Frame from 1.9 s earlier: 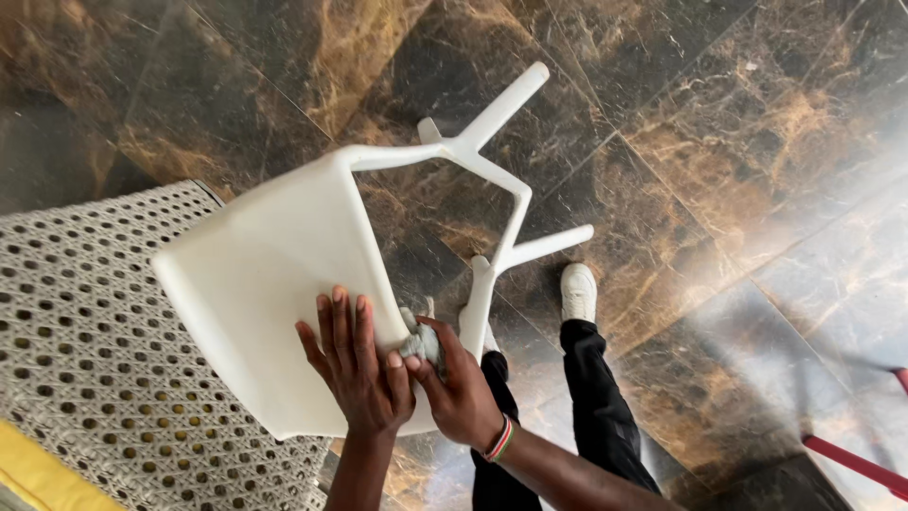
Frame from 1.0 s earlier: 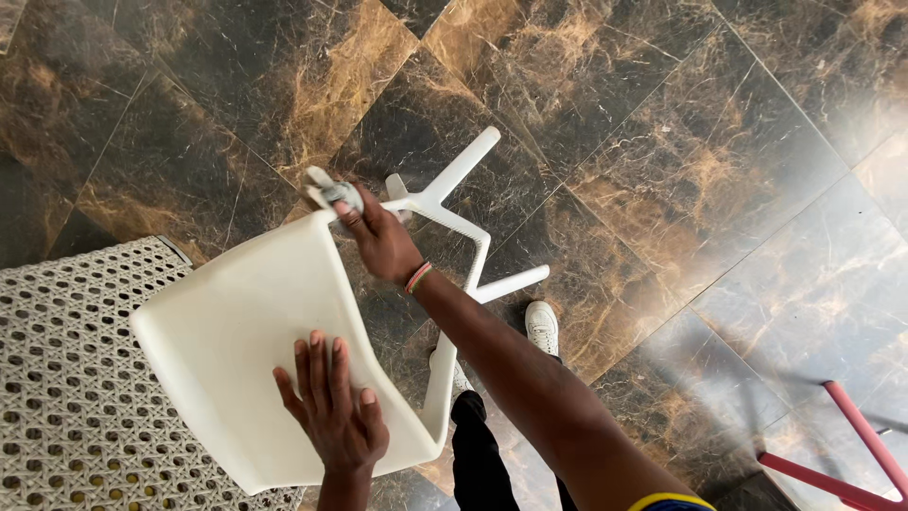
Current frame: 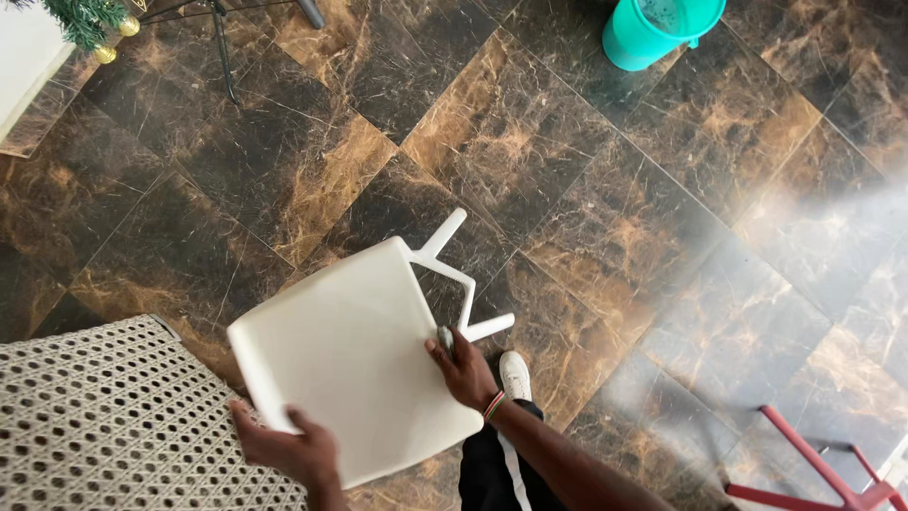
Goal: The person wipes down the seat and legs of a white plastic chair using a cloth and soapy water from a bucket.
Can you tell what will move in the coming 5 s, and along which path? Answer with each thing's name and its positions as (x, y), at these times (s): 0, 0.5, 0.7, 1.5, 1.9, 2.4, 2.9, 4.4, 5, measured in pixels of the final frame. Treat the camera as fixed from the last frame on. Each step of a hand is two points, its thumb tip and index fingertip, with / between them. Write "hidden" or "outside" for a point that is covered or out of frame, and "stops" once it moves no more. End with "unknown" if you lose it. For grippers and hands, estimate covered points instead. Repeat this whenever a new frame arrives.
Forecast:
white plastic chair: (355, 362) (415, 328) (453, 267) outside outside outside (407, 159) stops
grey cleaning cloth: (445, 338) (507, 287) (550, 224) outside outside outside outside outside (634, 12)
left hand: (295, 410)/(252, 405) (301, 342)/(316, 340) (337, 273)/(353, 277) outside/(422, 13) outside/(442, 23) (428, 0)/(430, 31) outside outside (652, 9)/(630, 23)
right hand: (431, 343)/(448, 335) (496, 274)/(492, 291) (539, 217)/(541, 243) outside outside outside outside (673, 4)/outside (654, 26)/(645, 25)

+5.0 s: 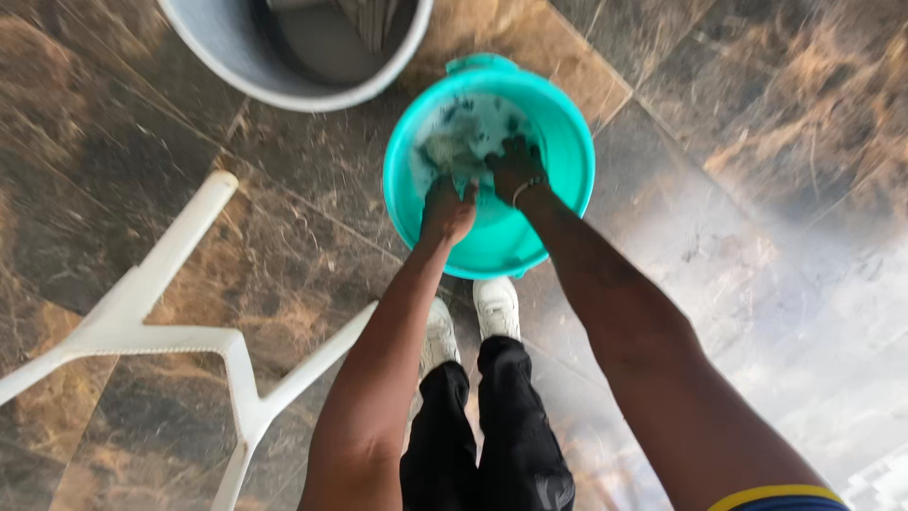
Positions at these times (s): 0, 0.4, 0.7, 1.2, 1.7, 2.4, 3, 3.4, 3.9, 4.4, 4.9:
grey cleaning cloth: (463, 153) (461, 177) (473, 213) (497, 198) (503, 235) (489, 193) (478, 209) (499, 249) (510, 285) (596, 308) hidden
left hand: (479, 180)/(455, 176) (468, 183)/(445, 201) (476, 201)/(478, 236) (511, 228)/(500, 233) (518, 153)/(521, 184) (483, 129)/(489, 166) (466, 137)/(478, 171) (509, 147)/(525, 172) (526, 156)/(529, 211) (555, 222)/(553, 205) unknown
right hand: (502, 176)/(492, 163) (486, 217)/(490, 204) (458, 258)/(472, 247) (488, 193)/(475, 203) (493, 220)/(480, 240) (469, 241)/(470, 254) (462, 238)/(474, 235) (471, 259)/(471, 283) (478, 324)/(509, 338) (602, 407)/(600, 387) unknown

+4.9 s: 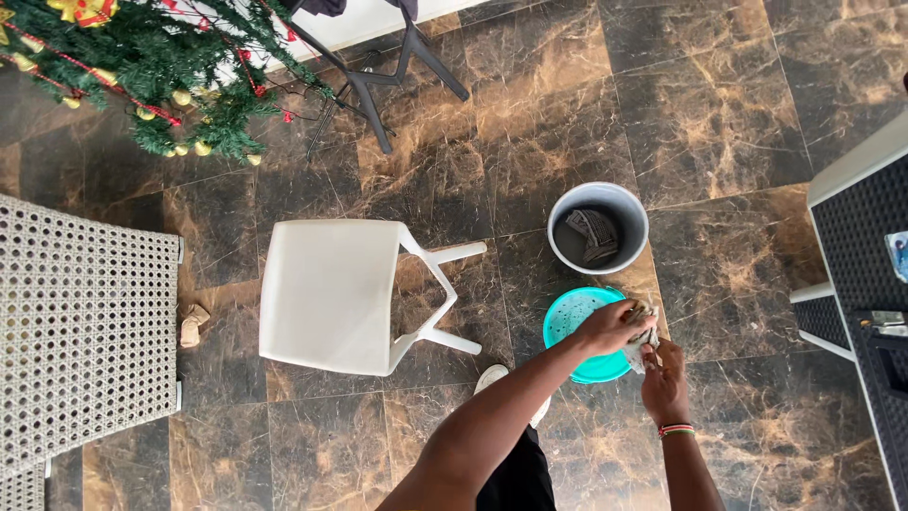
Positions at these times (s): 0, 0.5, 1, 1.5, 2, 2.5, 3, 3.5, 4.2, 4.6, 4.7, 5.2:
white plastic chair: (333, 295) (333, 295) (333, 295) (333, 295) (333, 295) (333, 293) (335, 291) (325, 286) (321, 284) (314, 283) (302, 278) (277, 284)
grey cleaning cloth: (643, 338) (573, 351) (450, 345) (340, 292) (324, 268) (305, 229) (376, 252) (338, 223) (364, 224) (380, 223) (370, 234) (315, 231)
left hand: (655, 321)/(641, 328) (552, 342)/(544, 345) (401, 332)/(406, 336) (289, 312)/(301, 314) (257, 281)/(250, 273) (260, 268)/(280, 287) (263, 270)/(282, 288) (265, 269)/(272, 292) (263, 267)/(266, 288) (252, 268)/(252, 292) (239, 268)/(244, 286) (216, 271)/(223, 279)
right hand: (646, 351)/(642, 350) (602, 365)/(610, 361) (495, 323)/(486, 321) (384, 262)/(382, 263) (305, 267)/(339, 246) (281, 252)/(299, 221) (319, 276)/(363, 257) (317, 224)/(341, 208) (345, 217)/(367, 215) (363, 224)/(380, 220) (339, 236)/(364, 225) (298, 236)/(322, 221)

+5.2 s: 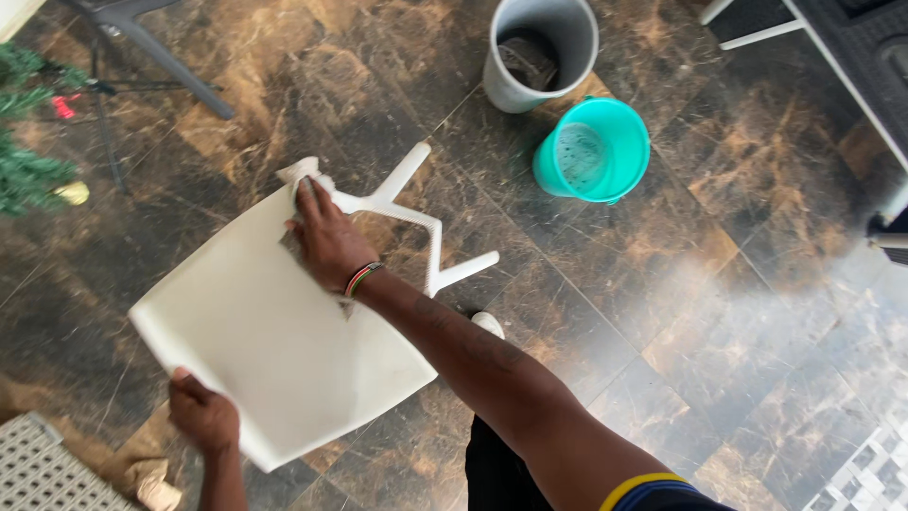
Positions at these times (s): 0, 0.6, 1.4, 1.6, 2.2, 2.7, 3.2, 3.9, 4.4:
white plastic chair: (277, 326) (317, 289) (318, 292) (312, 288) (283, 318) (260, 325) (260, 327) (287, 320) (297, 302)
grey cleaning cloth: (304, 199) (305, 336) (378, 342) (414, 316) (433, 334) (415, 312) (410, 333) (444, 300) (362, 320)
left hand: (179, 374)/(195, 377) (197, 343)/(220, 339) (207, 347)/(242, 344) (215, 340)/(246, 354) (195, 361)/(207, 364) (170, 372)/(188, 390) (171, 372)/(193, 391) (179, 374)/(209, 386) (194, 354)/(224, 344)
right hand: (288, 221)/(300, 180) (286, 393)/(287, 345) (353, 387)/(366, 360) (386, 370)/(414, 322) (445, 319)/(434, 330) (429, 342)/(419, 328) (425, 322)/(407, 335) (468, 285)/(449, 277) (341, 366)/(327, 363)

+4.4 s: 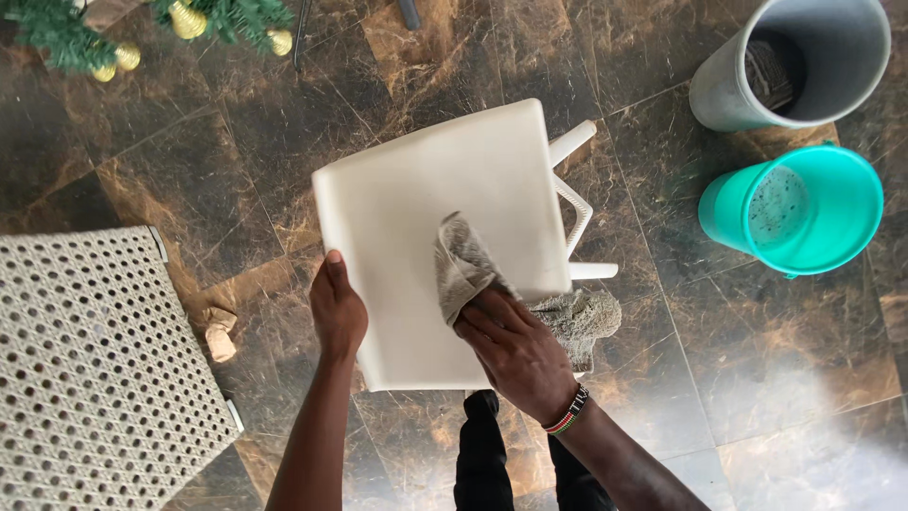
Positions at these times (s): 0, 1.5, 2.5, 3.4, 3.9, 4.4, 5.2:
white plastic chair: (440, 241) (426, 276) (442, 228) (495, 211) (632, 188) (587, 241) (525, 248)
grey cleaning cloth: (511, 295) (533, 176) (519, 139) (651, 252) (623, 232) (550, 355) (460, 284)
left hand: (331, 251)/(355, 251) (330, 255)/(363, 245) (306, 256)/(316, 263) (351, 247)/(352, 256) (448, 220)/(443, 220) (431, 239)/(432, 236) (419, 248)/(456, 251)
right hand: (468, 335)/(454, 324) (447, 98)/(474, 120) (528, 139)/(515, 130) (709, 227)/(665, 212) (547, 249)/(548, 193) (493, 386)/(480, 331) (430, 303)/(432, 252)

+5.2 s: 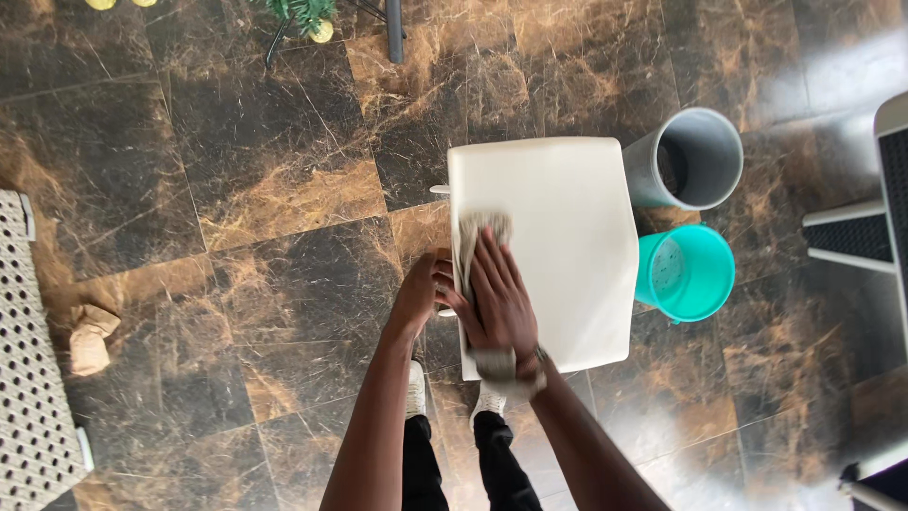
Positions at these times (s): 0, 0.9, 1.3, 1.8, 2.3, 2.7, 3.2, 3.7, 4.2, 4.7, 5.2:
white plastic chair: (545, 253) (533, 243) (538, 248) (561, 271) (531, 289) (480, 287) (500, 284) (492, 288) (482, 281) (470, 284) (491, 274)
grey cleaning cloth: (487, 277) (426, 389) (515, 391) (571, 394) (614, 269) (634, 283) (611, 229) (502, 190) (508, 197) (531, 196) (641, 287)
left hand: (425, 248)/(453, 258) (374, 222)/(382, 217) (503, 124)/(471, 130) (451, 159)/(436, 210) (388, 361)/(403, 365) (366, 353)/(350, 354) (434, 269)/(390, 283) (438, 265)/(386, 275) (436, 260)/(390, 272) (420, 263)/(382, 276) (432, 260)/(380, 266)
right hand: (456, 291)/(463, 247) (469, 410)/(454, 403) (567, 363)/(556, 357) (617, 351)/(574, 342) (600, 240)/(592, 268) (660, 243)/(645, 248) (610, 250)/(621, 214) (505, 207)/(494, 201) (522, 211)/(502, 202) (545, 215)/(522, 202) (616, 310)/(611, 272)

